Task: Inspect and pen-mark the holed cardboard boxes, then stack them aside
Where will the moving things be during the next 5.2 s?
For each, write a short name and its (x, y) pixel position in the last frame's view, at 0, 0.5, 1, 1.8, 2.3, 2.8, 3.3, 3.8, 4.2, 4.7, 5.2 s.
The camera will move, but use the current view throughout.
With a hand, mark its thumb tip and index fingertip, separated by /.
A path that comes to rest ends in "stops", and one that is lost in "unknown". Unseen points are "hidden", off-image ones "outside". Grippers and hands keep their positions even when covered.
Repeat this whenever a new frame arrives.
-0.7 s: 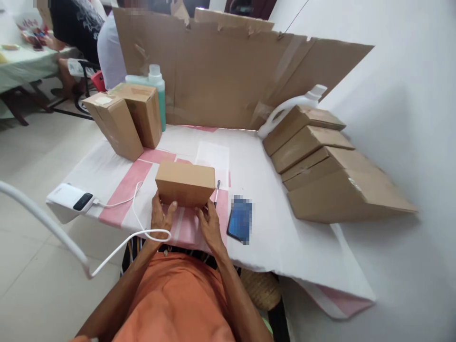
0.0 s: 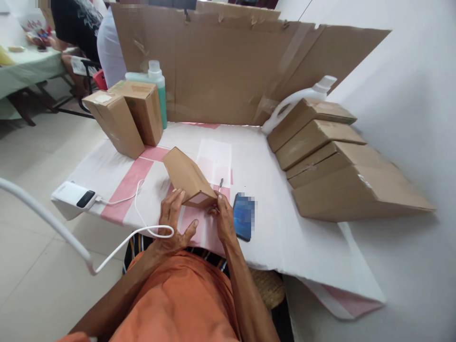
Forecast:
flat cardboard box with circled hole: (190, 179) (204, 184) (188, 190) (191, 240) (190, 244) (190, 245) (191, 244) stops
ballpoint pen: (221, 185) (221, 185) (221, 185) (221, 185) (221, 185) (221, 185) (221, 185) (219, 191) (237, 207) (206, 211) (210, 212)
left hand: (196, 219)/(184, 192) (186, 196)/(172, 173) (166, 179)/(163, 165) (180, 209)/(178, 192) (180, 211)/(179, 201) (180, 215)/(178, 199) (179, 213)/(178, 200) (182, 208)/(179, 202) (185, 227)/(177, 197) stops
right hand: (220, 196)/(211, 190) (236, 195)/(228, 184) (210, 182)/(206, 183) (202, 205)/(205, 196) (185, 210)/(187, 208) (183, 209)/(186, 208) (197, 197)/(198, 192) (212, 205)/(217, 211) (206, 198)/(208, 200) (183, 207)/(185, 208) (189, 216)/(193, 222)

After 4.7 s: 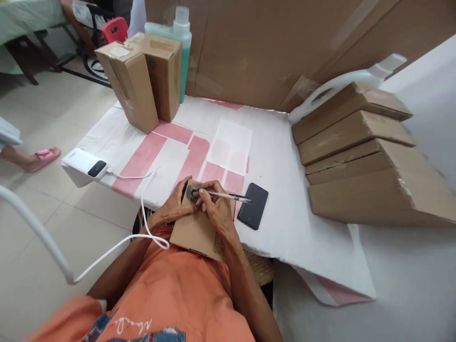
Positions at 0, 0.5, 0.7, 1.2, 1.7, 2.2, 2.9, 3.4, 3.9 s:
flat cardboard box with circled hole: (200, 223) (202, 222) (203, 221) (204, 220) (204, 218) (202, 218) (191, 224) (187, 230) (188, 228)
ballpoint pen: (224, 196) (231, 197) (245, 193) (252, 159) (232, 172) stops
black smartphone: (253, 206) (253, 206) (253, 206) (253, 206) (253, 206) (259, 203) (233, 211) (217, 211) hidden
right hand: (200, 189)/(200, 190) (205, 199)/(208, 205) (219, 193)/(222, 200) (235, 168)/(239, 171) (234, 184)/(241, 182) (243, 198)/(250, 199) (230, 193)/(205, 197) (220, 200)/(208, 202) unknown

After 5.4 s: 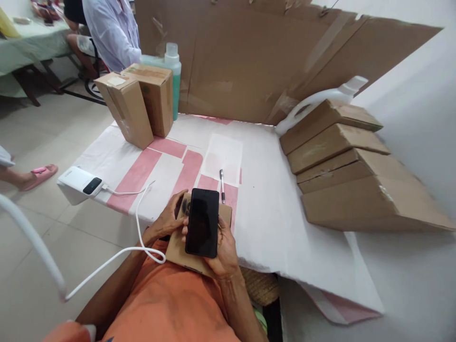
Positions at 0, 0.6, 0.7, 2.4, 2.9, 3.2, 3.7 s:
flat cardboard box with circled hole: (184, 243) (183, 245) (183, 244) (201, 234) (204, 230) (207, 190) (178, 147)
black smartphone: (202, 222) (202, 224) (202, 224) (262, 225) stops
left hand: (193, 219)/(187, 190) (194, 216)/(187, 190) (195, 218)/(187, 190) (169, 217)/(170, 202) (175, 242)/(175, 210) (180, 202)/(178, 188) (158, 158)/(144, 150)
right hand: (211, 214)/(195, 214) (210, 215)/(192, 216) (211, 214)/(194, 215) (265, 218)/(270, 230) (231, 249)/(227, 227) (236, 203)/(219, 193) (176, 167)/(185, 154)

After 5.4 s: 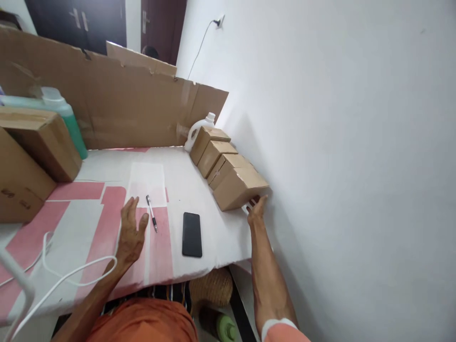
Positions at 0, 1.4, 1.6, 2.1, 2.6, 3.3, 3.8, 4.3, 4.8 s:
thick cardboard box with corner hole: (240, 186) (86, 221) (90, 229) (96, 212) (89, 231) (83, 303) (109, 321) outside outside
left hand: (146, 213)/(138, 198) (78, 254)/(78, 237) (79, 275)/(75, 245) (98, 256)/(80, 230) (88, 260)/(62, 233) (96, 262)/(101, 225) (109, 290)/(109, 254) (95, 290)/(110, 272) (105, 302)/(111, 261)
right hand: (270, 195)/(252, 191) (125, 242)/(128, 228) (136, 235)/(136, 232) (141, 225)/(140, 214) (143, 226)/(155, 203) (147, 276)/(160, 285) (127, 265)/(125, 253) (115, 282)/(119, 271) (116, 270)/(123, 260)

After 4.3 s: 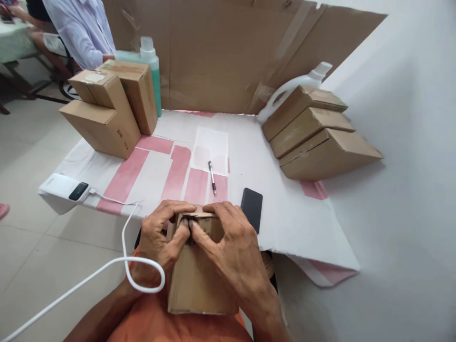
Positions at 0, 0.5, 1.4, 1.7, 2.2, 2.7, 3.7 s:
thick cardboard box with corner hole: (202, 263) (204, 256) (215, 246) (211, 254) (212, 251) (214, 246) (205, 243)
ballpoint pen: (212, 178) (212, 178) (307, 180) (274, 227) (271, 224) (298, 218) (228, 181)
left hand: (183, 220)/(195, 211) (191, 231)/(195, 203) (197, 222)/(198, 196) (201, 231)/(200, 199) (205, 239)/(201, 195) (202, 235)/(198, 194) (193, 221)/(186, 190)
right hand: (195, 220)/(198, 213) (201, 212)/(203, 206) (266, 180)/(265, 182) (220, 220)/(216, 216) (216, 220)/(210, 220) (233, 210)/(227, 214) (226, 193)/(231, 195)

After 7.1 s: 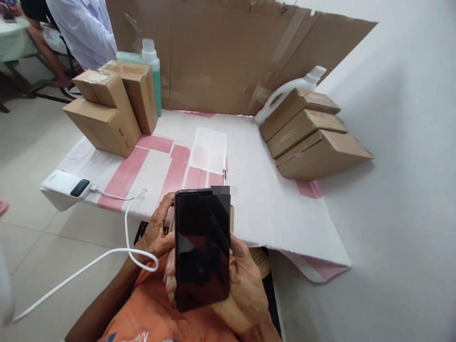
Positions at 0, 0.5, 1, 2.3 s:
thick cardboard box with corner hole: hidden hidden (194, 242) (206, 221)
black smartphone: (203, 248) (204, 249) (251, 238) (257, 213)
right hand: (223, 230)/(199, 232) (224, 232)/(191, 237) (277, 224)/(223, 231) (202, 240)/(200, 234)

